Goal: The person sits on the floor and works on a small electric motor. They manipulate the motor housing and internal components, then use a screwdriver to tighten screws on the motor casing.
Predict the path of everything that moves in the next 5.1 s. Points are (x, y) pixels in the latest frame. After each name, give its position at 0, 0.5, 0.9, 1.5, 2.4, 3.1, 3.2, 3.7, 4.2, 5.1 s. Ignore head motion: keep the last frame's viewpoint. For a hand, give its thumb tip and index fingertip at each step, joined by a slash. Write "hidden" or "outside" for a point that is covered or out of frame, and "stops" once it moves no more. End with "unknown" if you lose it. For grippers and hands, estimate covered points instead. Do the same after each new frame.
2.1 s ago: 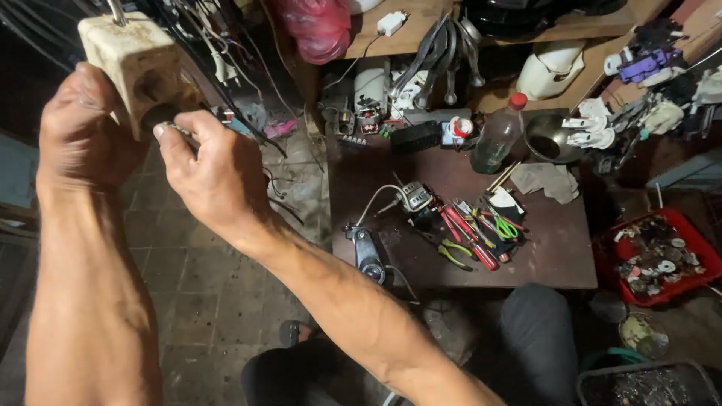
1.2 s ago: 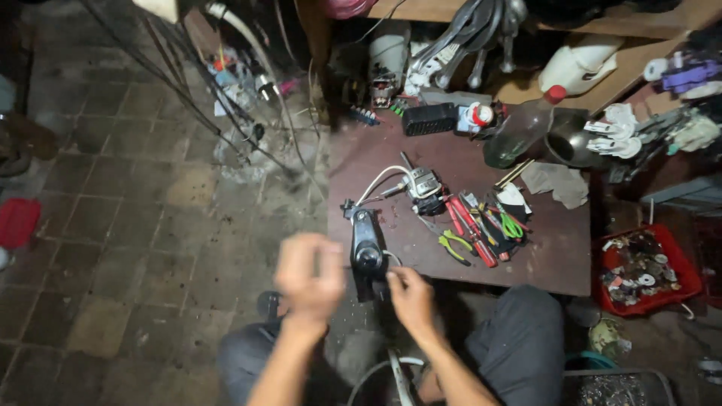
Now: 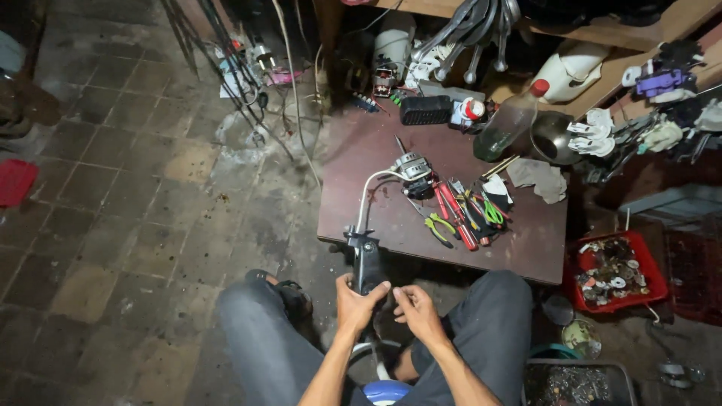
black fan neck housing with dial: (367, 268) (381, 291) (384, 289) (382, 287) stops
left hand: (387, 284)/(356, 278) (380, 293)/(379, 288) (369, 284)/(382, 285) (364, 284)/(384, 285) (363, 283)/(386, 289) (360, 280)/(383, 286) stops
right hand: (397, 291)/(395, 294) (401, 308)/(401, 303) (394, 306)/(402, 300) (389, 298)/(400, 302) (389, 298)/(402, 305) (399, 292)/(398, 288) (396, 294)/(391, 284) (390, 303)/(382, 291) stops

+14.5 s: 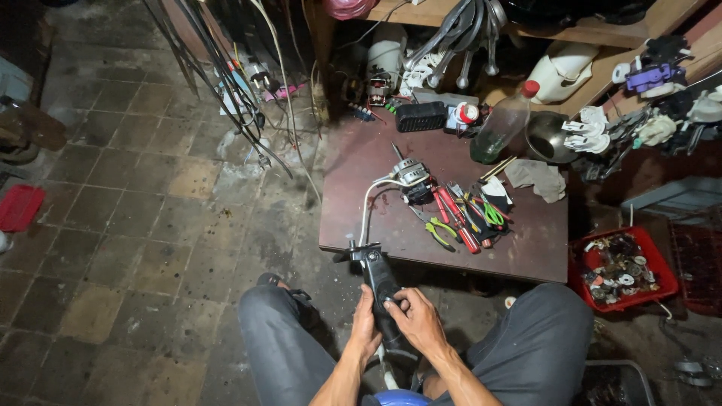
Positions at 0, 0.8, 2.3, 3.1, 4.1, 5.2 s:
black fan neck housing with dial: (381, 289) (381, 289) (370, 251) (365, 245) (359, 240) (352, 223)
left hand: (363, 285)/(384, 286) (363, 285)/(384, 284) (360, 250)/(362, 250) (358, 246)/(364, 253) (348, 238)/(347, 243) (186, 77)/(188, 72)
right hand: (389, 305)/(394, 301) (388, 305)/(394, 301) (378, 278)/(387, 246) (367, 266)/(378, 263) (378, 256)/(386, 257) outside

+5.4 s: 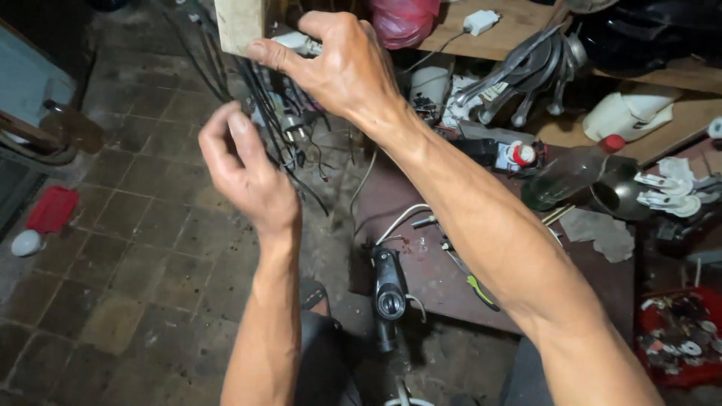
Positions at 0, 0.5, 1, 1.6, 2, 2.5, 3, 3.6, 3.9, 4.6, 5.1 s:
white power plug with cord: (296, 44) (430, 146) (356, 214) (227, 353) stops
small silver electric motor: (456, 221) (456, 221) (456, 221) (456, 222) (454, 219) (456, 201) (398, 210) (399, 220) (406, 219) (410, 219) (413, 219)
left hand: (237, 125)/(240, 111) (350, 293)/(352, 288) (313, 272)/(321, 268) (348, 247)/(339, 238) (463, 220)/(458, 197) (472, 211)/(440, 183) (379, 213)/(388, 196) (369, 217)/(396, 205) (383, 219)/(401, 209) (412, 241)/(396, 204) (415, 239)/(398, 205)
right hand: (252, 48)/(330, 54) (423, 133)/(436, 126) (341, 223)/(350, 232) (456, 248)/(475, 233) (465, 247)/(467, 228) (464, 242)/(475, 211) (434, 251)/(448, 223) (417, 241)/(423, 221) (413, 244)/(425, 224) (436, 235)/(444, 226) (425, 240)/(428, 233)

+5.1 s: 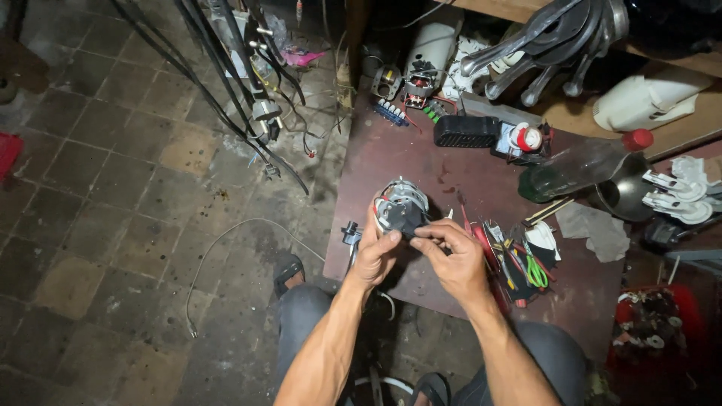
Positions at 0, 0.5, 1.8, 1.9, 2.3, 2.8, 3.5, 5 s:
small silver electric motor: (400, 210) (402, 208) (397, 216) (396, 216) (396, 221) (396, 226) (385, 228) (388, 227)
left hand: (402, 234)/(385, 190) (397, 229)/(383, 192) (409, 250)/(383, 192) (410, 253)/(382, 193) (411, 258)/(384, 194) (413, 257)/(386, 202) (396, 254)/(375, 202) (402, 254)/(376, 204)
right hand: (413, 238)/(417, 230) (419, 230)/(424, 231) (430, 231)/(431, 231) (432, 230)/(432, 226) (427, 233)/(422, 235) (426, 237)/(420, 245) (426, 255)/(419, 248) (424, 250)/(422, 242)

